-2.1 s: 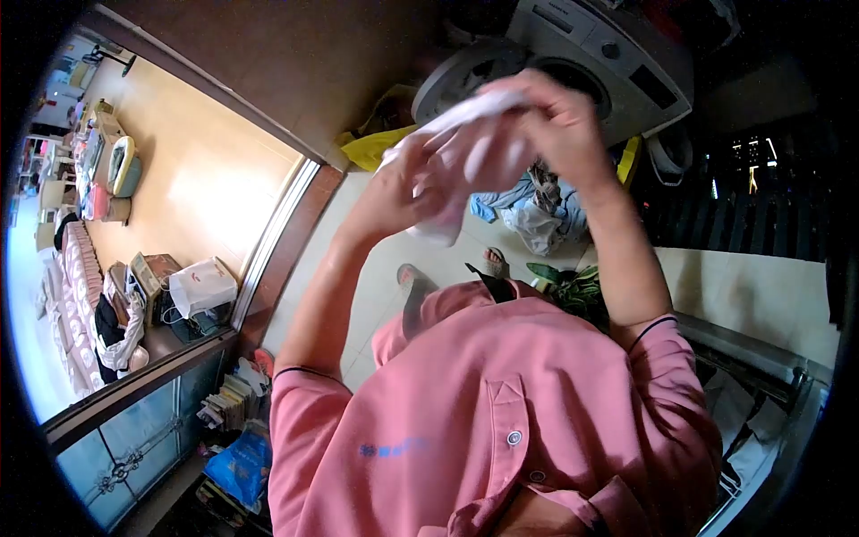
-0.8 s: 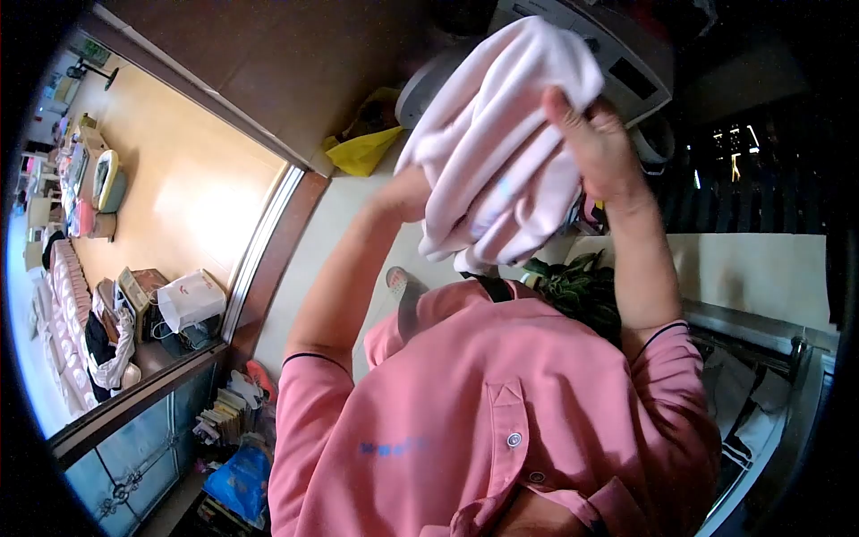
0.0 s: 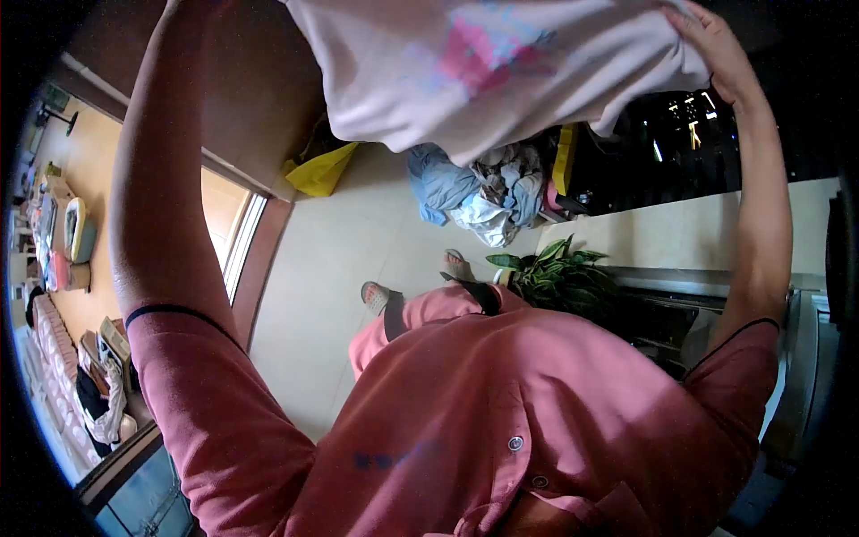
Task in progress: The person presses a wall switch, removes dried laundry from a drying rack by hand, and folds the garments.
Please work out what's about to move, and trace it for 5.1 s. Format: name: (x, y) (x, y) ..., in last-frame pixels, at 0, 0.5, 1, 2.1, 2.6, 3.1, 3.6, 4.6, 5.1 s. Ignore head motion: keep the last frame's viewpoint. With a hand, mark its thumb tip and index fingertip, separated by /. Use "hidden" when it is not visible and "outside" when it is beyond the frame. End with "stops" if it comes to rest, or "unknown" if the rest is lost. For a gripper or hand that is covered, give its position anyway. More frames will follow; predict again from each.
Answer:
pale pink printed T-shirt: (483, 67) (569, 68) (617, 93) (471, 154) (430, 136) (414, 125) (354, 142) (402, 158) (470, 162)
left hand: outside outside (535, 165)/(540, 70) (392, 167)/(392, 145) (387, 108)/(392, 105) (408, 127)/(402, 93) (287, 125)/(281, 113) (419, 205)/(410, 190) (443, 242)/(443, 235)

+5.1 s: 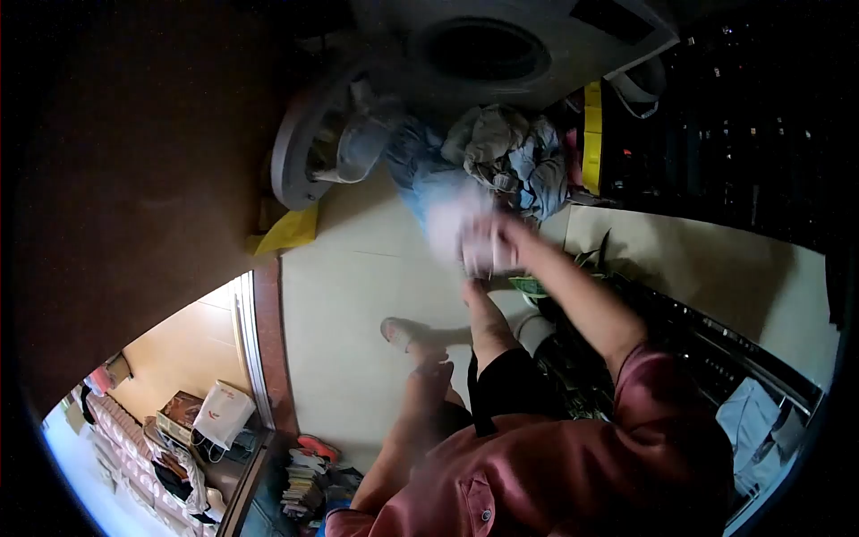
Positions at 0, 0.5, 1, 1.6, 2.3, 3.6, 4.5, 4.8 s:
beige elastic-waist trousers: (489, 141) (489, 141) (492, 148) (499, 161) (364, 419) (221, 403) (233, 419) (259, 410)
left hand: (446, 368)/(444, 354) (461, 343)/(461, 331) (451, 337)/(451, 329) (447, 342)/(447, 330) (318, 441)/(306, 418) (262, 501)/(258, 494) (168, 517)/(163, 499) (207, 498)/(193, 502)
right hand: (487, 224)/(478, 228) (486, 263)/(484, 262) (493, 203)/(488, 195) (508, 204)/(508, 199) (397, 521)/(356, 453) unknown

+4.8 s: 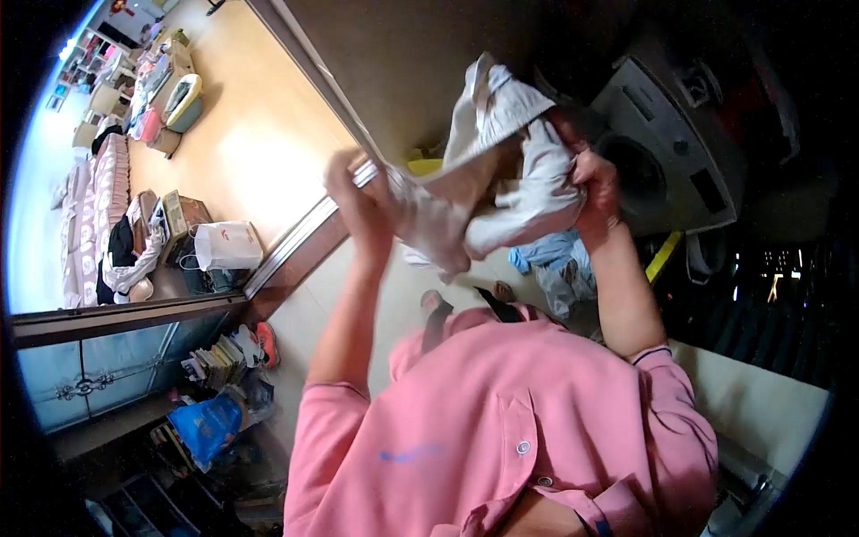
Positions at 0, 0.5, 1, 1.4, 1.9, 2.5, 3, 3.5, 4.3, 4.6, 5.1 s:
beige elastic-waist trousers: (483, 181) (450, 221) (459, 210) (410, 225) (423, 228) (425, 205) (462, 185) (493, 182) (473, 216) (448, 211) (464, 201)
left hand: (383, 172)/(372, 158) (479, 231)/(466, 202) (404, 245)/(408, 241) (277, 229)/(299, 215) (330, 179)/(359, 170) (343, 201)/(351, 196) (443, 215)/(426, 192) (442, 219)/(444, 202) (407, 212)/(421, 201) (404, 213)/(417, 203) (433, 224)/(423, 197)
right hand: (573, 165)/(565, 152) (478, 248)/(416, 191) (521, 192)/(493, 139) (543, 162)/(520, 138) (471, 225)/(457, 211) (488, 160)/(475, 143) (512, 137)/(496, 123) (576, 127)/(543, 117) (558, 154)/(549, 131) (484, 196)/(473, 175) (504, 156)/(494, 144)

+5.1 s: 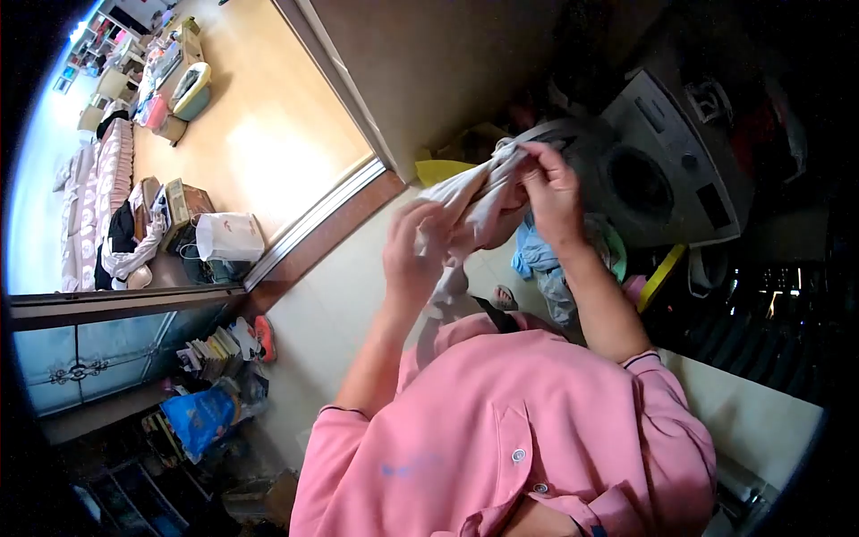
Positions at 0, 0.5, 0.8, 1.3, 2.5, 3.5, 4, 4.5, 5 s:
beige elastic-waist trousers: (476, 208) (491, 208) (476, 202) (491, 216) (488, 229) (506, 222) (509, 228) (526, 239) (509, 246)
left hand: (442, 230)/(434, 201) (463, 204)/(470, 211) (403, 191)/(416, 187) (484, 238)/(480, 234) (498, 266)/(502, 261) (485, 253)/(481, 241) (470, 219)/(480, 203) (495, 270)/(504, 253) (511, 283)/(511, 264)
right hand: (519, 164)/(510, 151) (515, 184)/(521, 174) (543, 190)/(533, 179) (531, 173)/(516, 171) (521, 181)/(513, 183) (543, 196)/(528, 197) (560, 196)/(552, 194) (557, 193)/(544, 184) (542, 183)/(528, 186)

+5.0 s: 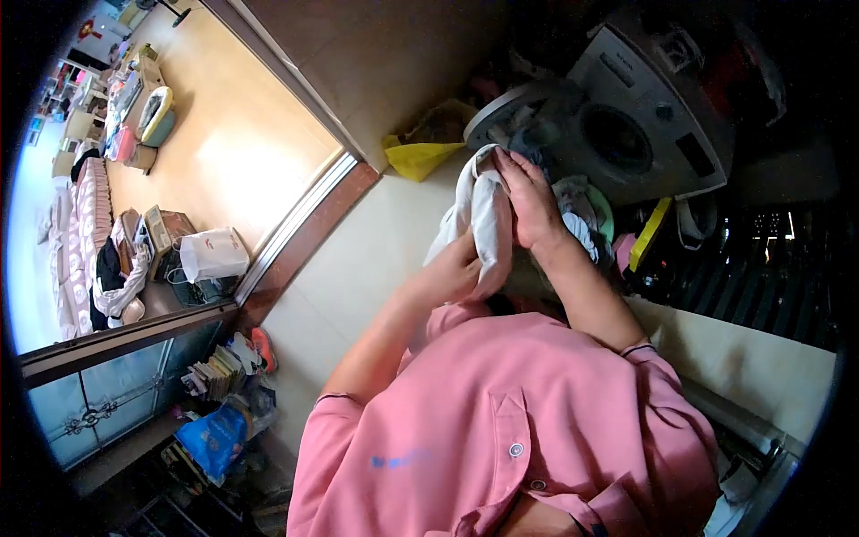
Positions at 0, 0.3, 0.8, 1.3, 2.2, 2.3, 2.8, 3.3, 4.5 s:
beige elastic-waist trousers: (476, 222) (452, 185) (592, 101) (501, 177) (597, 152) (564, 160) (455, 233) (447, 248) (419, 255)
left hand: (484, 260)/(482, 240) (442, 177)/(452, 172) (451, 205)/(448, 163) (540, 250)/(547, 220) (471, 212)/(482, 207) (457, 206)/(474, 204) (417, 164)/(458, 168) (422, 240)/(419, 232) (384, 260)/(393, 264)
right hand: (502, 150)/(487, 156) (485, 200)/(472, 158) (765, 48)/(725, 13) (580, 152)/(554, 139) (719, 103)/(691, 79) (688, 108)/(657, 92) (479, 264)/(479, 238) (467, 266)/(458, 266) (503, 188)/(497, 169)

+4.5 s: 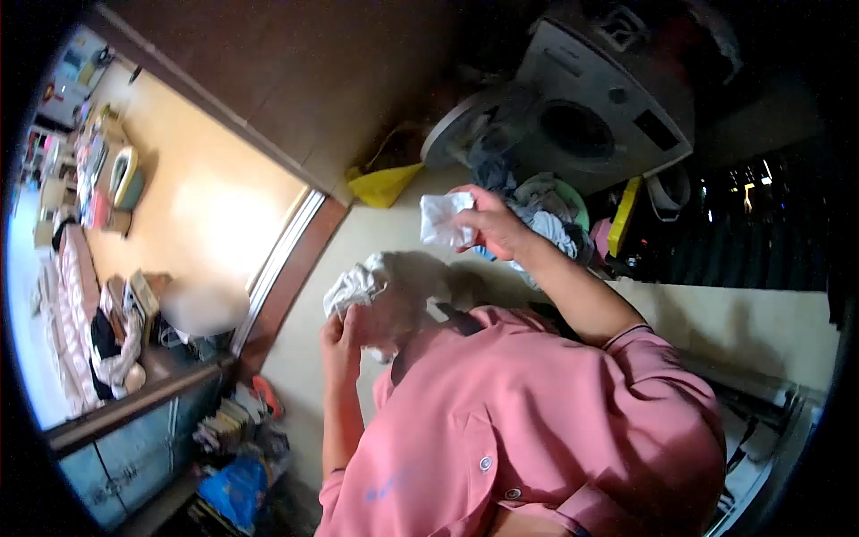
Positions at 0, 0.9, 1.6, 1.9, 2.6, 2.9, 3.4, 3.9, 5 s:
beige elastic-waist trousers: (385, 298) (404, 311) (226, 308) (212, 322) (287, 331) (322, 361) (315, 340) (233, 335) (314, 304)
left hand: (352, 309)/(362, 310) (298, 394)/(330, 388) (288, 376)/(263, 288) (312, 427)/(232, 305) (325, 293)/(329, 283) (357, 299)/(357, 288) (325, 379)/(333, 362) (243, 356)/(238, 334) (393, 385)/(402, 361)
right hand: (456, 218)/(448, 198) (709, 50)/(694, 45) (312, 399)/(318, 377) (259, 380)/(239, 334) (291, 386)/(265, 363) (305, 424)/(300, 421) (317, 302)/(320, 298) (205, 348)/(213, 265) (309, 302)/(313, 272)

